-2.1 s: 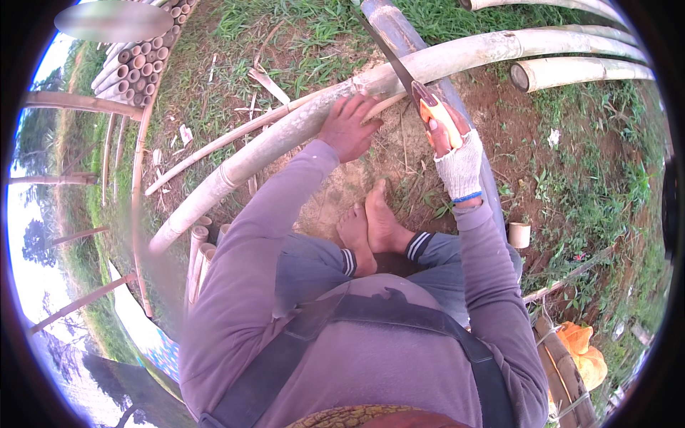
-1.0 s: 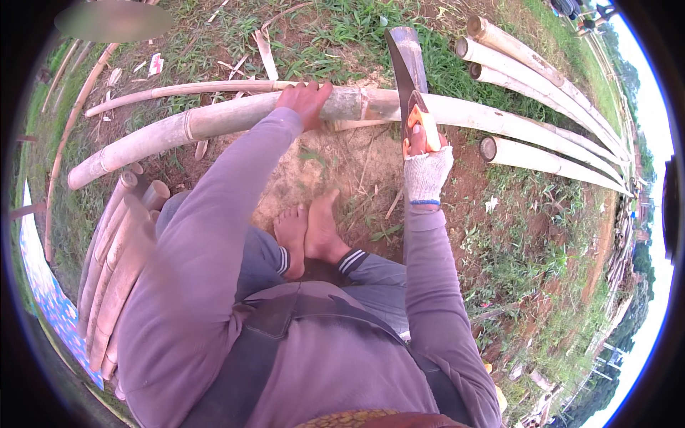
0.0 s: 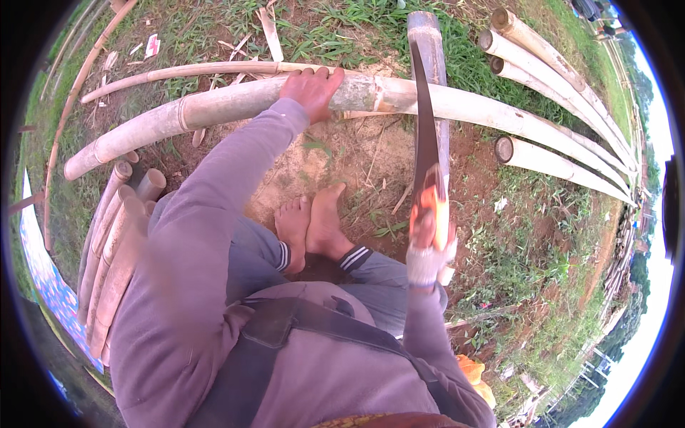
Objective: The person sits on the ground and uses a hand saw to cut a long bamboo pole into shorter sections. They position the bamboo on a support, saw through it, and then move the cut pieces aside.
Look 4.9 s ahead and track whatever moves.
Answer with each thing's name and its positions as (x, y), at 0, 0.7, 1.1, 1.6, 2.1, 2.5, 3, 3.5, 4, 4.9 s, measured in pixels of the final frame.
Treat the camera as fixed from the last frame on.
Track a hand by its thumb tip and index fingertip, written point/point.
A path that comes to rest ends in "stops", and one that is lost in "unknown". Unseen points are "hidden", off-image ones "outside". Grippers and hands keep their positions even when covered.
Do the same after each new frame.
hand saw with orange handle: (429, 171) (439, 89) (427, 184) (426, 210) (432, 93) (441, 129) (437, 82) (437, 88) (432, 144) (431, 134)
right hand: (431, 213)/(433, 209) (440, 133)/(443, 133) (437, 232)/(431, 224) (422, 263)/(419, 267) (435, 137)/(442, 132) (445, 173)/(447, 176) (438, 108)/(444, 105) (445, 126)/(444, 126) (442, 192)/(439, 185) (434, 184)/(434, 180)

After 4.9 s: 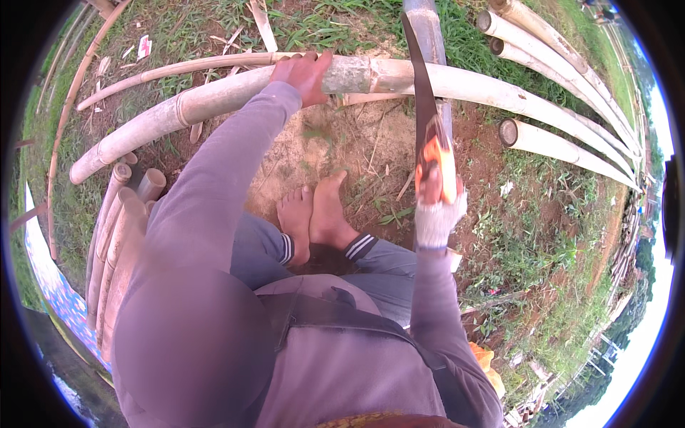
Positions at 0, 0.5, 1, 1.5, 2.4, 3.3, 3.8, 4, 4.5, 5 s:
hand saw with orange handle: (430, 120) (432, 74) (432, 66) (431, 91) (427, 168) (426, 64) (424, 115) (425, 68) (425, 60) (424, 86)
right hand: (435, 170)/(436, 167) (436, 118)/(439, 116) (441, 89)/(439, 92) (434, 133)/(440, 128) (427, 210)/(433, 204) (435, 101)/(434, 106) (432, 155)/(432, 153) (427, 104)/(428, 108) (427, 94)/(430, 97) (432, 130)/(435, 128)

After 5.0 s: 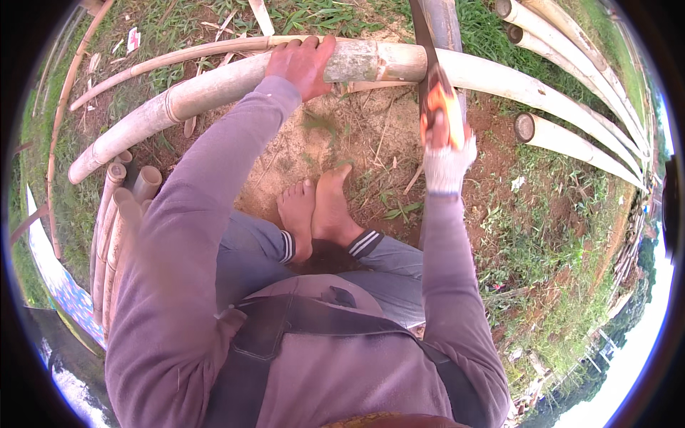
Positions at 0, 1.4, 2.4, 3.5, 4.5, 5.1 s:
hand saw with orange handle: (435, 71) (432, 111) (434, 59) (430, 71) (426, 179) (428, 145)
long thick pale bamboo pole: (402, 62) (397, 58) (402, 61) (394, 58) (378, 57) (381, 57)
left hand: (323, 83)/(328, 42) (318, 82)/(321, 42) (324, 82)/(329, 40) (320, 82)/(321, 36) (307, 84)/(310, 38) (310, 85)/(315, 36)
right hand: (443, 119)/(446, 117) (437, 161)/(440, 156) (431, 102)/(437, 100) (418, 116)/(424, 128) (414, 215)/(423, 210) (420, 178)/(425, 182)

